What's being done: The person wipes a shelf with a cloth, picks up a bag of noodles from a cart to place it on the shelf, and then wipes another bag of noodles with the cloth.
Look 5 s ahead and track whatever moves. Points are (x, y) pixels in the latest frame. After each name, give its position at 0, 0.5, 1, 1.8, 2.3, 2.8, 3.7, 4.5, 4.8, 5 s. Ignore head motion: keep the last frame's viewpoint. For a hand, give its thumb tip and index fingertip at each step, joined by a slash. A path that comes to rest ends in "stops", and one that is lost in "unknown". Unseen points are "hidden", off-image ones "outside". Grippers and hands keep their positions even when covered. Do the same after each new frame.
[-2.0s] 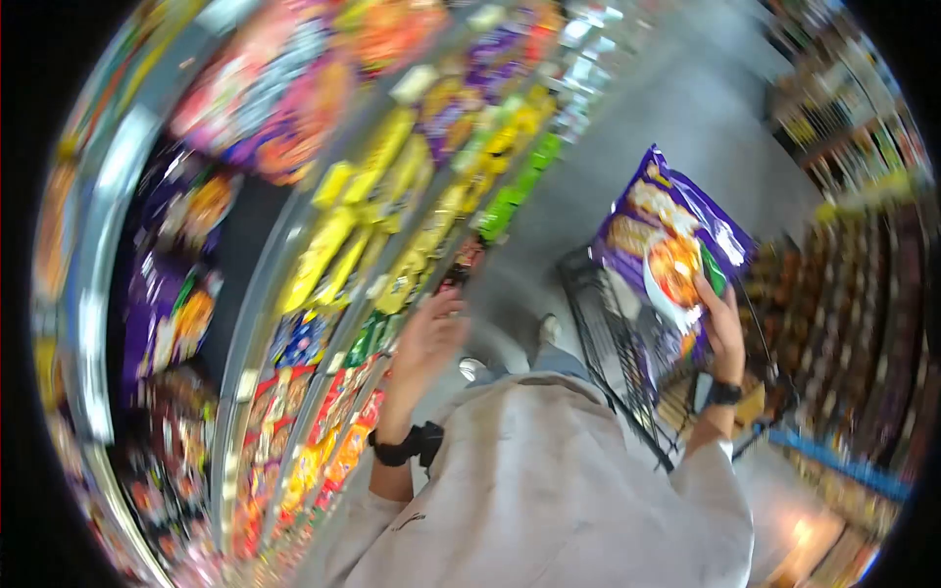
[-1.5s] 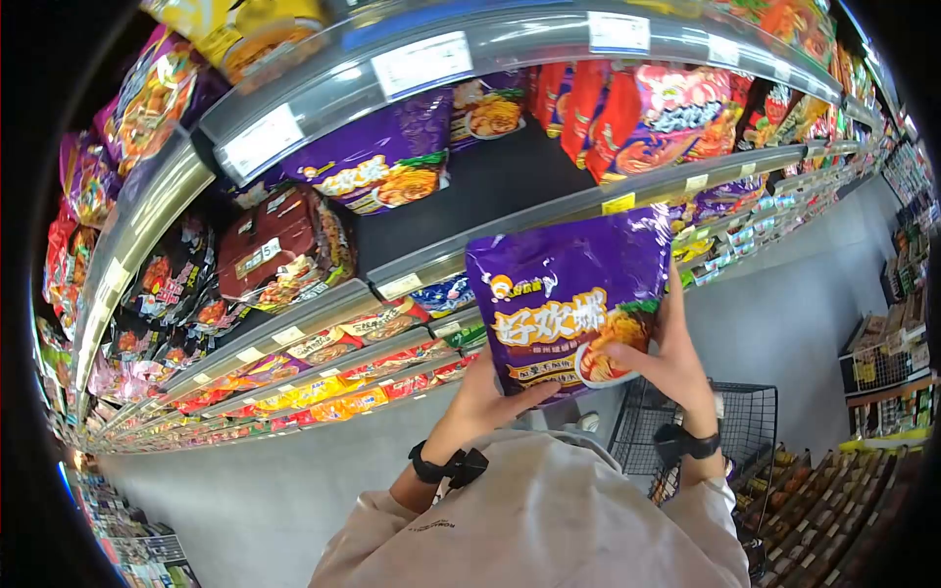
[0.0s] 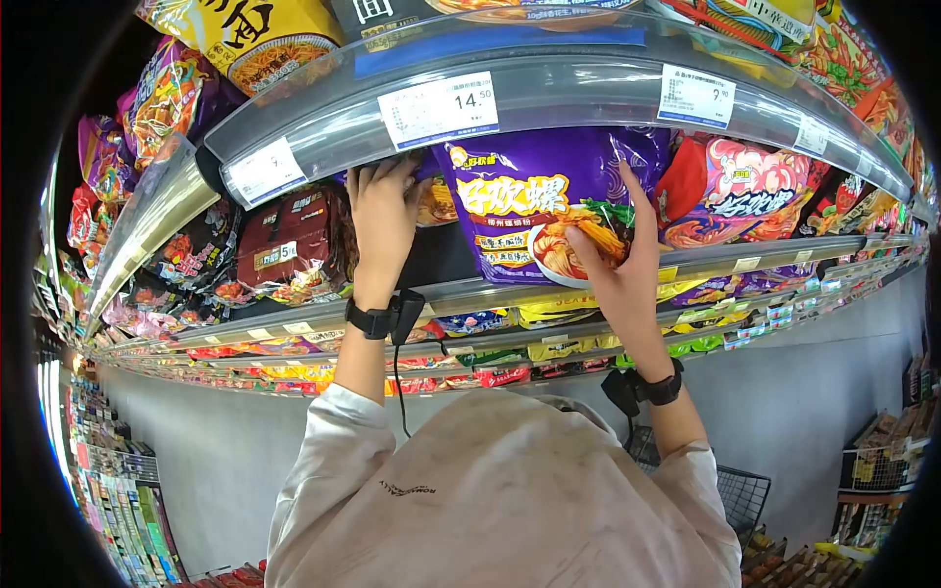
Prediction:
purple noodle bag: (551, 206) (528, 199) (527, 192) (550, 184) (534, 176) (534, 175) (538, 170) stops
left hand: (424, 183)/(411, 158) (427, 190)/(410, 153) (433, 207)/(415, 160) (435, 212)/(413, 163) (431, 216)/(410, 174) (493, 238)/(483, 181) (526, 252)/(514, 179) (456, 241)/(406, 200) (434, 246)/(380, 217) (428, 242)/(379, 213)
right hand: (577, 231)/(622, 171) (550, 216)/(591, 153) (554, 202)/(581, 140) (569, 233)/(547, 172) (562, 204)/(534, 145) (540, 236)/(513, 179) (537, 253)/(526, 212) (553, 295)/(547, 256) (594, 333)/(585, 304) (622, 379)/(619, 354)

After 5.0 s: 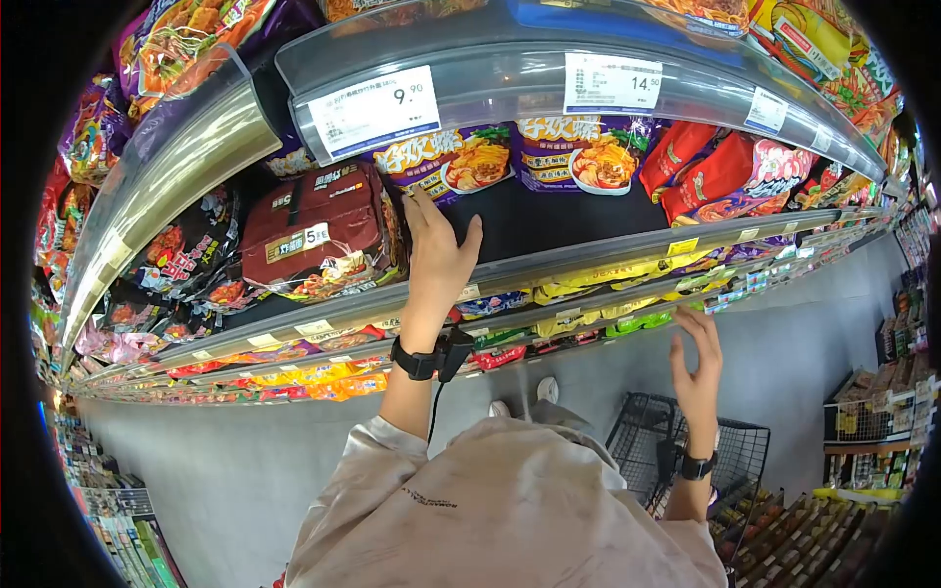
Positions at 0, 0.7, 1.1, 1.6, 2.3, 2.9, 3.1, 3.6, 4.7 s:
purple noodle bag: hidden hidden hidden (683, 498) (699, 507) (783, 401) (735, 354) (646, 320) (615, 241)
left hand: (477, 219)/(415, 189) (522, 259)/(477, 216) (614, 331)/(599, 298) (664, 364)/(654, 332) (680, 352)/(672, 318) (719, 398)/(710, 378) (736, 384)/(726, 350) (638, 334)/(624, 303) (490, 377)/(473, 341)
right hand: (678, 339)/(676, 317) (717, 427)/(718, 421) (701, 482)/(699, 480) (717, 473)/(705, 471) (719, 486)/(718, 484) (777, 446)/(771, 440) (720, 440)/(718, 431) (714, 378)/(711, 373) (650, 311)/(648, 278)

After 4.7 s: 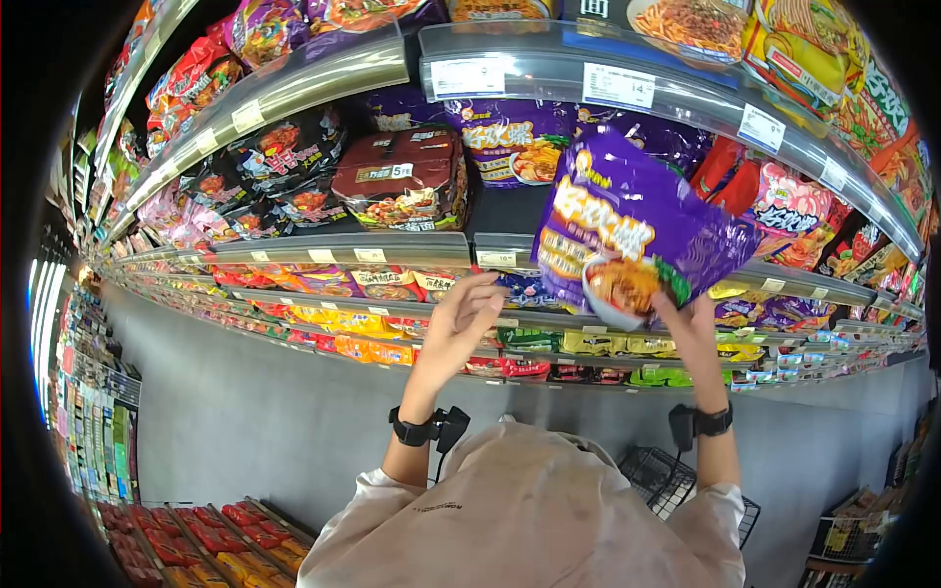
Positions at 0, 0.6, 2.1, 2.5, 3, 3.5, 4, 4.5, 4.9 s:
purple noodle bag: (632, 232) (542, 175) (522, 181) (515, 172) (518, 162) (528, 164) (528, 169) (534, 170) (525, 161)
left hand: (499, 304)/(496, 278) (433, 325)/(436, 305) (470, 293)/(474, 268) (559, 221)/(561, 163) (560, 206)/(566, 149) (556, 160)/(565, 127) (540, 115)/(531, 106) (549, 142)/(545, 126) (555, 174)/(547, 133)
right hand: (652, 299)/(657, 273) (580, 199)/(587, 171) (579, 189)/(610, 163) (595, 254)/(607, 209) (671, 361)/(683, 334) (706, 412)/(715, 395) (710, 432)/(718, 415) stops

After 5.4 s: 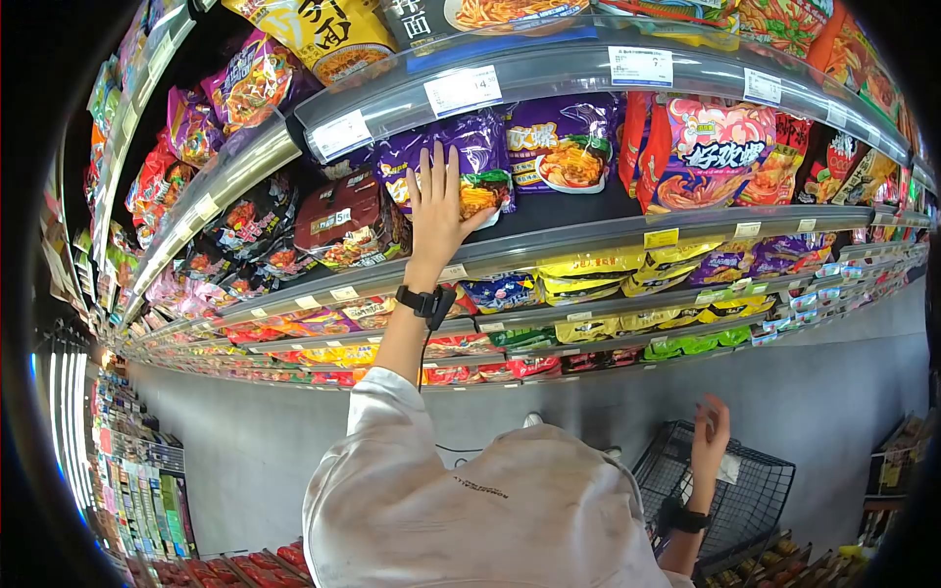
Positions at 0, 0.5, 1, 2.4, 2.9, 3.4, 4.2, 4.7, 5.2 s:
purple noodle bag: hidden hidden hidden (660, 538) (661, 542) (691, 538) (638, 387) (591, 309) (590, 280)
left hand: (494, 207)/(454, 148) (492, 208)/(467, 166) (513, 240)/(488, 203) (608, 315)/(606, 290) (601, 312)/(605, 289) (609, 321)/(617, 300) (623, 397)/(626, 366) (550, 297)/(553, 288) (563, 320)/(555, 279)
right hand: (703, 412)/(707, 398) (724, 496)/(730, 499) (678, 524)/(674, 529) (682, 520)/(672, 535) (683, 516)/(675, 523) (717, 528)/(722, 528) (697, 384)/(709, 356) (657, 371)/(679, 334) (626, 348)/(671, 296)

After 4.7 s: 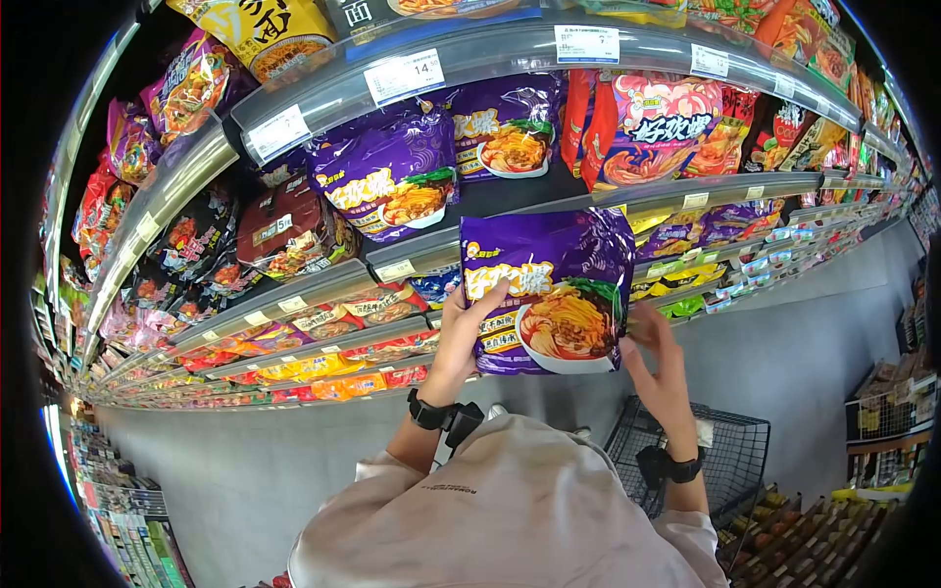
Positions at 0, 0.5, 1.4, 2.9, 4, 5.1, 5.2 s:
purple noodle bag: (547, 291) (543, 262) (505, 162) (502, 153) stops
left hand: (504, 284)/(506, 274) (520, 305)/(507, 264) (470, 186)/(449, 171) (527, 189)/(526, 144) (584, 118)/(567, 121) (580, 153)/(576, 107) (580, 154)/(577, 108)
right hand: (622, 345)/(639, 307) (587, 326)/(627, 270) (625, 359)/(625, 337) (629, 376)/(628, 361) (633, 381)/(633, 364) (636, 385)/(635, 373) (638, 387)/(636, 375)

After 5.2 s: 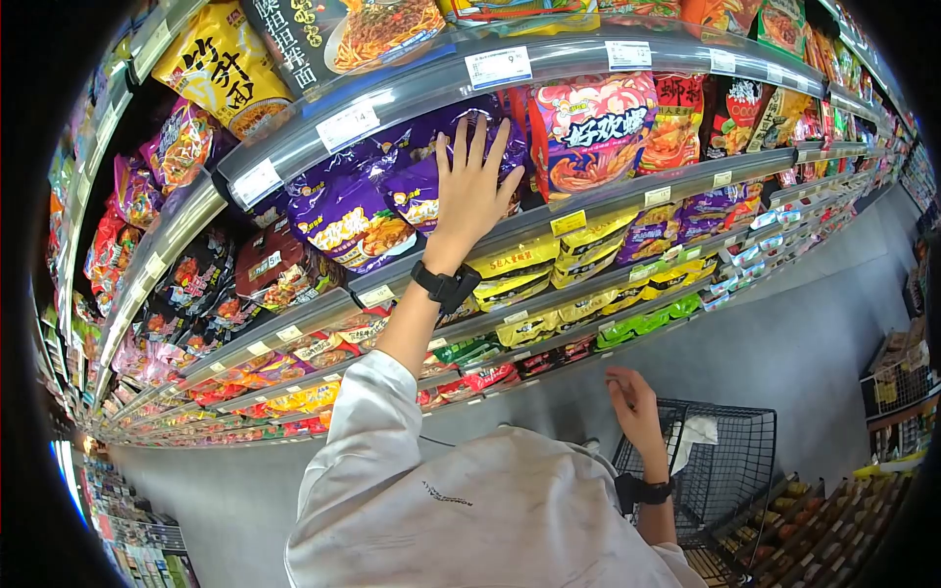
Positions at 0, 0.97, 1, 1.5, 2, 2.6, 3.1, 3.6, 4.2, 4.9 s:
black wire shopping cart: (703, 470) (703, 470) (703, 470) (703, 470) (703, 470) (692, 507) (692, 498) (704, 470) (733, 440) (774, 400)
left hand: (520, 168)/(510, 126) (469, 244)/(464, 202) (469, 248)/(466, 205) (491, 295)/(493, 263) (604, 466)/(610, 461) outside outside (614, 580)/(661, 575) (654, 512)/(697, 519) (718, 456)/(751, 461)
right hand: (613, 386)/(610, 374) (615, 398)/(613, 383) (611, 399)/(610, 385) (577, 453)/(582, 440) outside/(667, 587) outside outside outside/(692, 585) (686, 555)/(716, 534) (743, 507)/(771, 480)

